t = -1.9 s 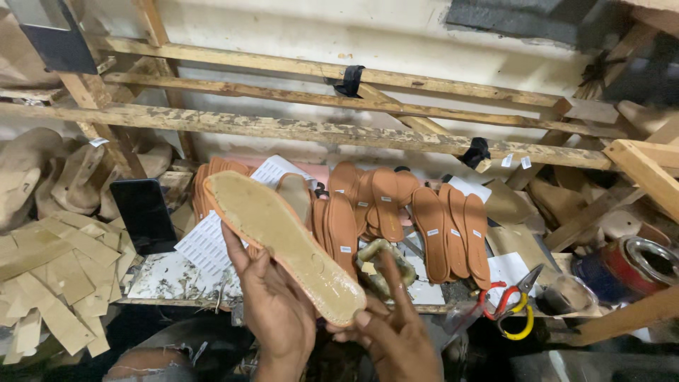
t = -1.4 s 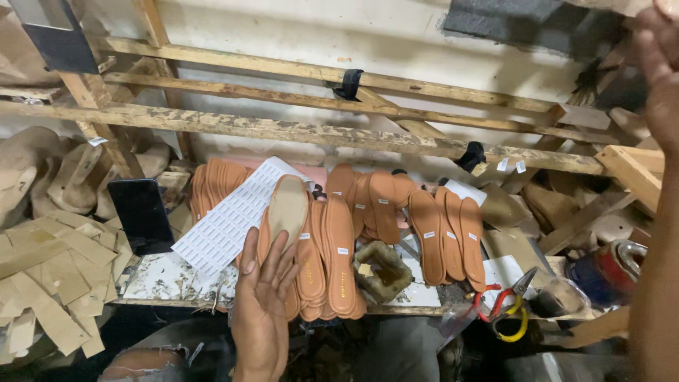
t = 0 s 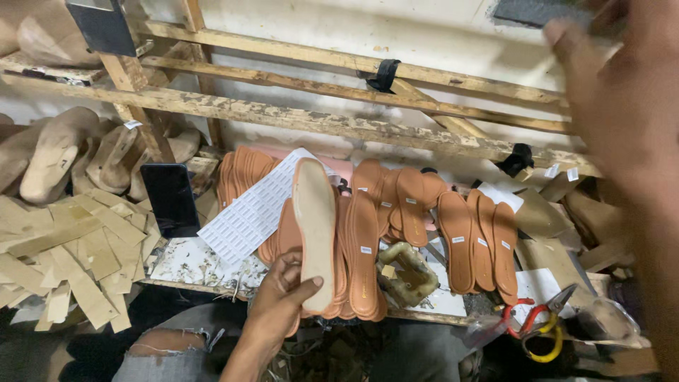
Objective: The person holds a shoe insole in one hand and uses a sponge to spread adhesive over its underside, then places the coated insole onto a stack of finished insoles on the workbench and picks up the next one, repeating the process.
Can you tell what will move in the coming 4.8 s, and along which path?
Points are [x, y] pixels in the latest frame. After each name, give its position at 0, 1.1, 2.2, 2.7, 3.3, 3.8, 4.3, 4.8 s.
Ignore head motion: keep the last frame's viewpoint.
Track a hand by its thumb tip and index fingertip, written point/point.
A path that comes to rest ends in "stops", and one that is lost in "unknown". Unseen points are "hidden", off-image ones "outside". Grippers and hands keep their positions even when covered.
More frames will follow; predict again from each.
tan insole with beige underside: [315, 236] [325, 316] [318, 312] [324, 318] [308, 314] [296, 306] [326, 321] [306, 315]
left hand: [317, 278]/[308, 254] [322, 318]/[330, 287] [304, 296]/[326, 275] [307, 283]/[339, 273] [292, 281]/[319, 262] [280, 283]/[305, 258] [297, 318]/[318, 282] [272, 286]/[295, 264]

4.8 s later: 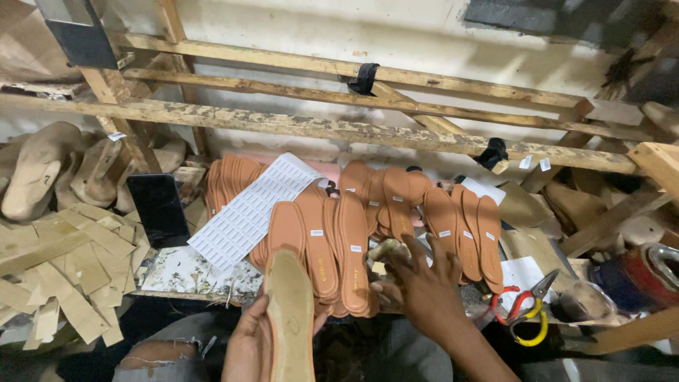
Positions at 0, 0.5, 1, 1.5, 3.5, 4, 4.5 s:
tan insole with beige underside: [290, 322] [320, 318] [320, 327] [298, 313] hidden hidden [279, 288]
left hand: [261, 295]/[285, 273] [279, 293]/[318, 268] [283, 294]/[330, 272] [271, 286]/[296, 253] unknown
right hand: [381, 287]/[389, 259] [377, 308]/[350, 289] [363, 297]/[315, 282] [336, 348]/[283, 348] unknown

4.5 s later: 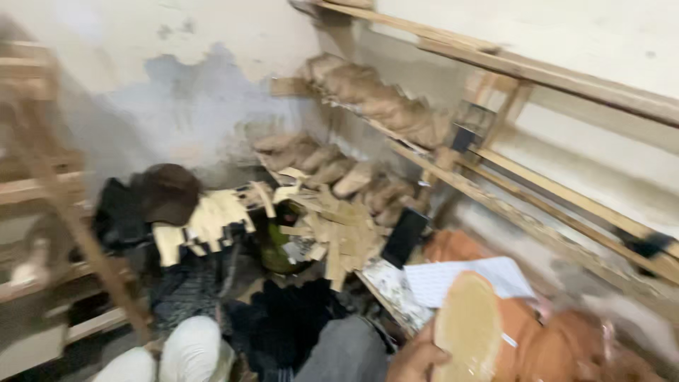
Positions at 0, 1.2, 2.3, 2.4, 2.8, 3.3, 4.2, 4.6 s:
tan insole with beige underside: [467, 334] outside hidden hidden hidden hidden hidden hidden
tan insole with size sticker: [482, 314] [482, 314] [467, 332] [456, 329] [452, 350] [477, 316] [462, 324] [462, 324]
left hand: [422, 333]/[429, 296] [531, 329]/[533, 307] [442, 374]/[447, 329] [438, 357]/[441, 325] [443, 379]/[446, 354] [491, 364]/[486, 322] [499, 372]/[517, 374] outside

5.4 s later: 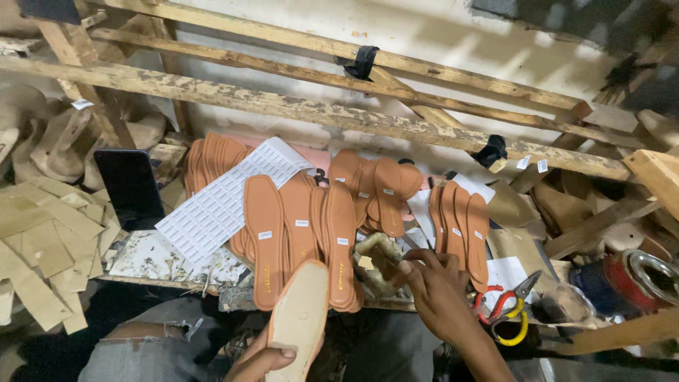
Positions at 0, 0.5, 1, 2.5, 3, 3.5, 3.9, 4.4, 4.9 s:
tan insole with size sticker: [296, 329] [308, 327] [315, 341] [285, 333] [288, 325] [268, 333] [285, 339] [302, 330] [302, 335]
left hand: [284, 354]/[295, 302] [288, 371]/[317, 296] [285, 368]/[319, 301] [253, 332]/[282, 293] [264, 329]/[286, 288] [245, 315]/[272, 299] [243, 330]/[282, 304] [245, 337]/[300, 293] [253, 326]/[307, 288]
right hand: [402, 273]/[396, 284] [376, 325]/[338, 288] [376, 304]/[331, 280] [348, 354]/[336, 330] outside/[296, 365] [343, 357]/[314, 330] [389, 278]/[387, 265] [347, 348]/[299, 336] [347, 348]/[281, 355]

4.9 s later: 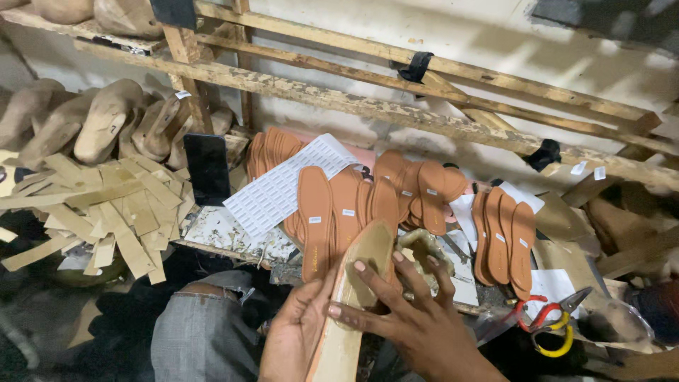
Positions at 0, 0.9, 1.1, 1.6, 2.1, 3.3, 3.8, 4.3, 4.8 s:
tan insole with size sticker: [349, 306] [335, 298] [343, 304] [305, 277] [527, 43] hidden hidden hidden hidden
tan insole with size sticker: [522, 248] [522, 248] [522, 248] [522, 248] hidden [529, 246] [339, 277] [322, 306] [354, 295]
left hand: [315, 284]/[361, 259] [309, 295]/[336, 254] [312, 311]/[341, 269] [287, 274]/[261, 232] [295, 262]/[304, 218] [294, 269]/[314, 264] [363, 275]/[362, 252] [320, 315]/[327, 289] [346, 314]/[359, 264]
right hand: [391, 320]/[335, 314] [389, 316]/[351, 303] [395, 292]/[364, 268] [365, 334]/[384, 286] [606, 187]/[663, 123] [516, 269]/[550, 241] [415, 328]/[442, 270] [426, 263]/[424, 253] [445, 275]/[422, 253]

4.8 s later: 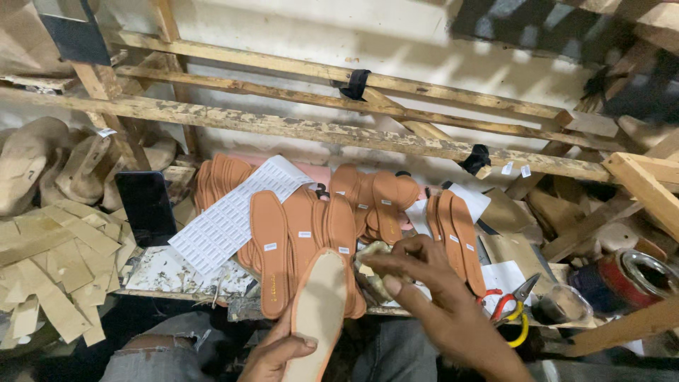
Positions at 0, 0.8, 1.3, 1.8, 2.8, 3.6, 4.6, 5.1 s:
tan insole with size sticker: [315, 320] [326, 327] [319, 335] [300, 342] [299, 334] [290, 341] [260, 318] outside
left hand: [306, 344]/[318, 287] [301, 341]/[325, 295] [295, 324]/[318, 291] [278, 310]/[308, 292] [272, 323]/[301, 294] [267, 312]/[296, 291] [229, 296]/[207, 249] [218, 293]/[229, 251]
right hand: [397, 289]/[373, 270] [375, 319]/[335, 299] [362, 308]/[319, 289] outside/[290, 376] [352, 358]/[317, 338] outside [332, 368]/[346, 304] [503, 103]/[552, 41]

